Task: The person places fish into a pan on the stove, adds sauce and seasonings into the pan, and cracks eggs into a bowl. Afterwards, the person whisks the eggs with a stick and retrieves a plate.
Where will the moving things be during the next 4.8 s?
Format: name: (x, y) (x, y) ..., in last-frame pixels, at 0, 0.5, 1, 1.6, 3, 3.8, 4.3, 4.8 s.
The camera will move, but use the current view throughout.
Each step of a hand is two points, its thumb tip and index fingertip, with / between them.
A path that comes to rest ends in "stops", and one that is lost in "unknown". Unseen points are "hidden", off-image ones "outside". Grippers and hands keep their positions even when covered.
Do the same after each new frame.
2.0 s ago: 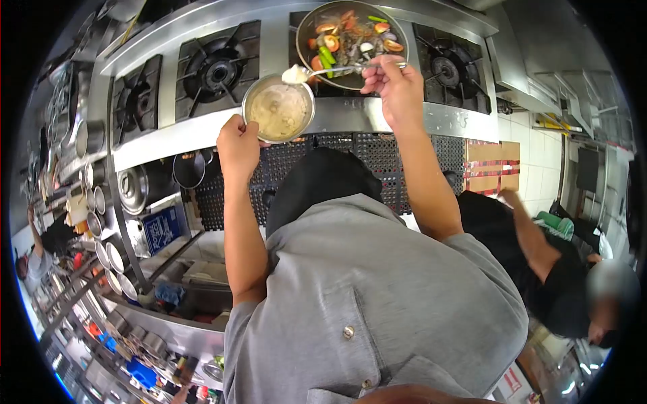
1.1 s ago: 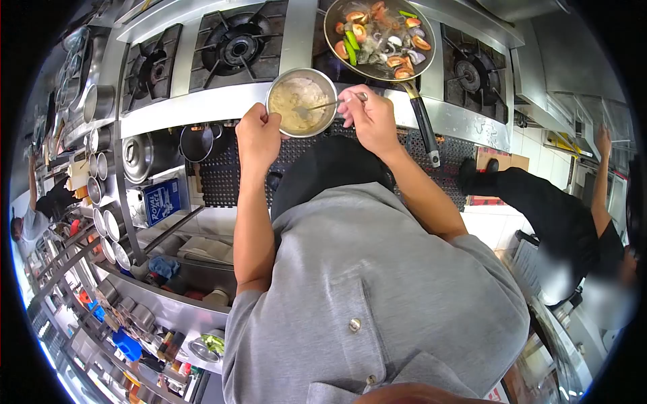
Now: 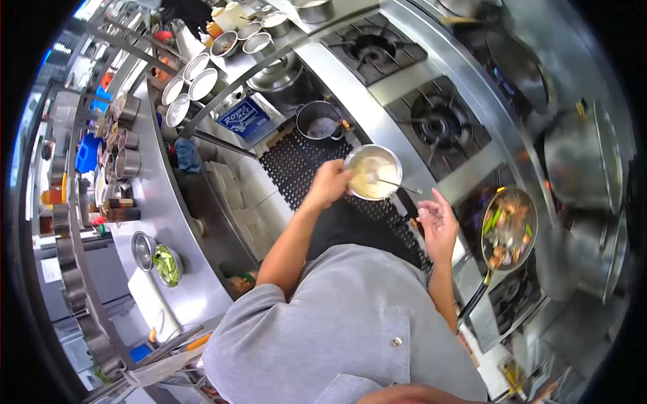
small steel bowl of pale paste: (372, 172) (281, 27) stops
small steel seasoning shaker: hidden (267, 10) (267, 10) outside (530, 247) (530, 264) (528, 247) (510, 192)
left hand: (350, 174)/(351, 177) (273, 35)/(275, 38) (260, 9)/(257, 12) outside (338, 166)/(337, 150) (346, 170)/(346, 156) (330, 154)/(330, 142) (335, 98)/(337, 89)
right hand: (422, 210)/(433, 190) (352, 114)/(357, 109) (352, 114)/(360, 115) (343, 105)/(347, 107) (532, 247)/(539, 259) (536, 269)/(531, 279) (533, 251)/(532, 269) (510, 192)/(508, 181)

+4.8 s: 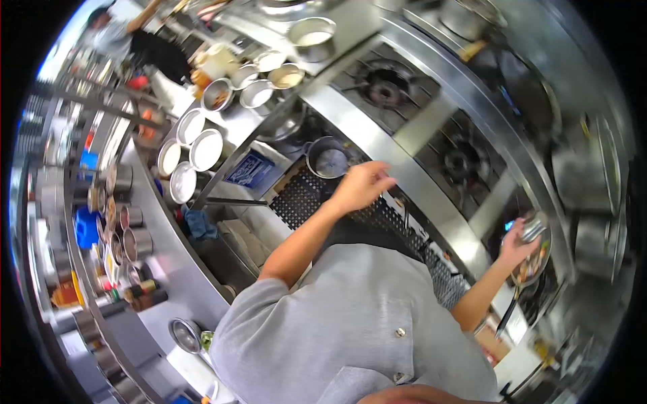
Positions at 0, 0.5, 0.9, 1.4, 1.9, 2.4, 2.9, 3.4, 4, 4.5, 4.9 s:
small steel seasoning shaker: (533, 229) (313, 91) (250, 42) (260, 52) hidden hidden hidden hidden hidden hidden (250, 32)
dark brown sauce squeeze bottle: (149, 300) (149, 300) (149, 300) (149, 300) (149, 300) (149, 300) (143, 293) (142, 219) (229, 30) (233, 41) (238, 48)
sauce squeeze bottle with yellow label: (139, 290) (139, 290) (139, 290) (139, 290) (139, 290) (139, 290) (140, 290) (141, 290) (114, 232) (166, 36) (225, 6)
left hand: (393, 185)/(390, 170) (300, 86)/(300, 74) (248, 38)/(241, 35) (257, 49)/(253, 45) (292, 141)/(290, 135) (185, 283)/(185, 282) (145, 285)/(143, 294) (135, 288)/(134, 290) (103, 224)/(96, 235) (164, 29)/(155, 30) outside
right hand: (535, 234)/(531, 221) (327, 84)/(312, 90) (341, 115)/(335, 119) (381, 175)/(380, 177) (359, 204)/(361, 205) (348, 206)/(350, 201) (199, 227)/(198, 221) (142, 224)/(138, 202) (221, 32)/(233, 15) (228, 44)/(231, 32) (243, 55)/(243, 44)

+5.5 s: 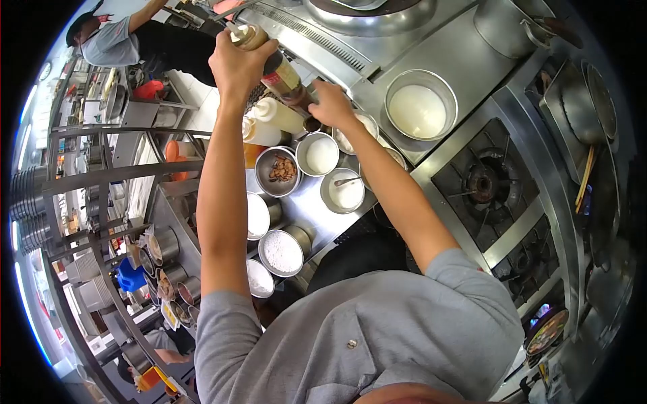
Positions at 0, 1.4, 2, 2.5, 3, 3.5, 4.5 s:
sauce squeeze bottle with yellow label: (271, 66) (313, 85) (313, 85) (313, 85) (313, 85) hidden hidden
shallow steel mixing bowl: (267, 380) (267, 380) (267, 380) (267, 373) (282, 402) stops
left hand: (276, 40)/(239, 33) (303, 340)/(296, 333) (269, 397)/(270, 399) (274, 383)/(275, 382) outside (381, 331)/(379, 317) (413, 329)/(406, 325)
right hand: (315, 103)/(317, 85) (280, 291)/(268, 291) (369, 332)/(371, 318) (408, 325)/(409, 313) (417, 351)/(423, 340) (425, 348)/(422, 339) (506, 374)/(510, 373)

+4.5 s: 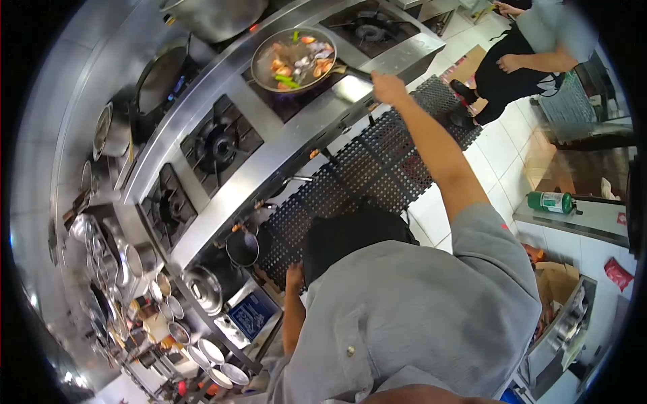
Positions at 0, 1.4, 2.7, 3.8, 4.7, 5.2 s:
left hand: (301, 262)/(303, 267) (303, 224)/(305, 221) (346, 222)/(351, 223) (355, 255)/(356, 256) (476, 291)/(478, 288) outside/(425, 402)
right hand: (376, 90)/(378, 79) (403, 145)/(404, 150) (419, 167)/(419, 165) (401, 161)/(400, 160) (421, 252)/(412, 254) (357, 253)/(350, 253)

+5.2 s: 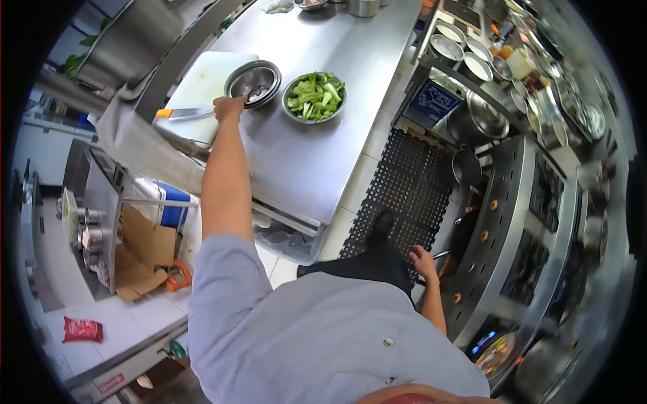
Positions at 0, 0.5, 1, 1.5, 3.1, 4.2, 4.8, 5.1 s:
shallow steel mixing bowl: (253, 83) (248, 95) (235, 83) (261, 103) (239, 91) (357, 55) stops
crumpled off-white cloth: (278, 6) (278, 6) hidden hidden (301, 49) (306, 48) stops
white egg: hidden hidden hidden hidden hidden hidden outside (349, 6)
left hand: (243, 97)/(226, 105) (232, 111)/(223, 115) (229, 102)/(228, 106) (279, 120)/(279, 122) (233, 104)/(220, 102) (361, 61)/(350, 65) (358, 47)/(349, 50) (366, 2)/outside
right hand: (411, 253)/(414, 247) (429, 110)/(426, 104) (304, 21)/(299, 17) (280, 18)/(278, 17) (311, 43)/(299, 44) outside outside outside

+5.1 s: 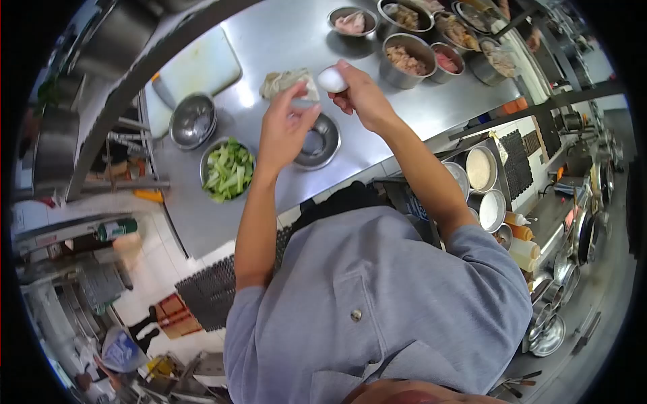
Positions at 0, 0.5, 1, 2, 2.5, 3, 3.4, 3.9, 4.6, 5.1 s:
white egg: (332, 80) (308, 117) (308, 127) (269, 122) (234, 118) (201, 116) stops
white egg: hidden hidden hidden hidden hidden hidden outside (312, 99) (303, 121) (301, 117)
left hand: (316, 108)/(306, 87) (310, 125)/(309, 111) (307, 136)/(306, 119) (270, 131)/(261, 111) unknown
right hand: (341, 65)/(326, 84) (309, 105)/(314, 116) (307, 119)/(312, 122) (301, 116)/(301, 92) unknown

